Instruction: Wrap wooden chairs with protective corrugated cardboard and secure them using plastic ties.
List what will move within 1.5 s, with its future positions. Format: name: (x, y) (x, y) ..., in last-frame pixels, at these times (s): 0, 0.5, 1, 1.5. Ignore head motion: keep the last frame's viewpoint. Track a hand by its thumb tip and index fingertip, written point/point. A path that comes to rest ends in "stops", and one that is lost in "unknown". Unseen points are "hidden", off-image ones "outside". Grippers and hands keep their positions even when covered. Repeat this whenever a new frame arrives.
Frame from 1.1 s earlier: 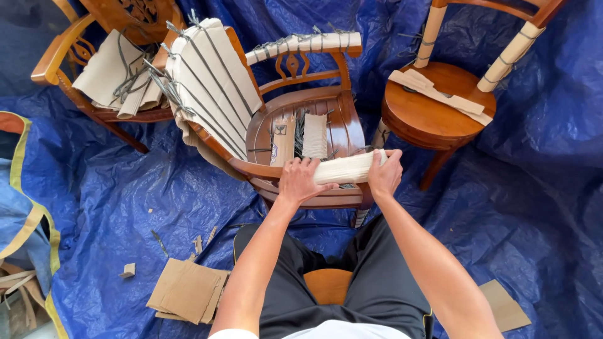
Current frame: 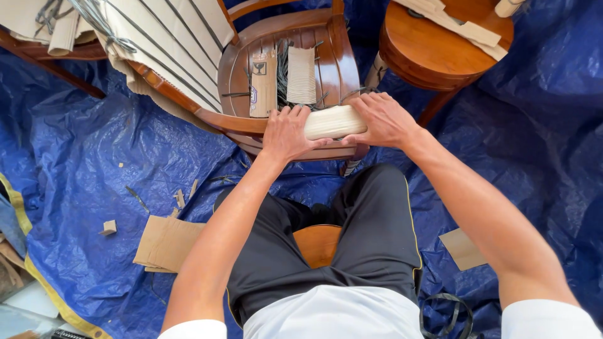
long cream corrugated cardboard wrap: (336, 122) (325, 121) (327, 132) (327, 132)
small ribbed cardboard piece: (301, 75) (301, 75) (303, 88) (262, 86)
left hand: (332, 143)/(303, 117) (332, 140)/(313, 110) (335, 147)/(318, 122) (335, 148)/(319, 122)
right hand: (343, 139)/(353, 101) (333, 116)/(333, 99) (311, 101)/(319, 103) (296, 90)/(298, 93)

